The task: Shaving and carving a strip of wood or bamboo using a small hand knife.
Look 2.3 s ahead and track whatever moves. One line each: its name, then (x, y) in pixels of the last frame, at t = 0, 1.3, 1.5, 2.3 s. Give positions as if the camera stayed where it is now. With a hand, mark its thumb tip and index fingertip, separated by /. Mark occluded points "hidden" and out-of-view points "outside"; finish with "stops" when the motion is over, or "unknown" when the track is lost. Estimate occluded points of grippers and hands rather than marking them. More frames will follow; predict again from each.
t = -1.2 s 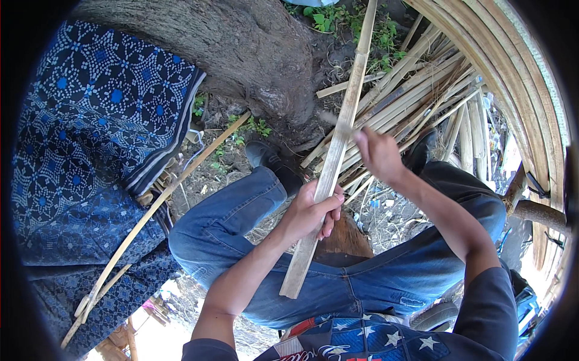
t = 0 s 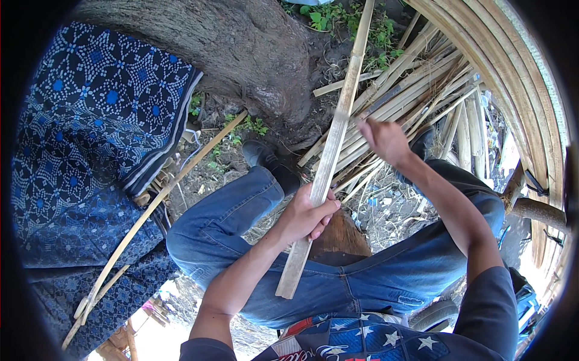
small knife with blue handle: (358, 124) (341, 171) (345, 158) (371, 104)
right hand: (359, 127)/(369, 130) (343, 173)/(359, 167) (349, 163)/(365, 160) (370, 112)/(373, 108)

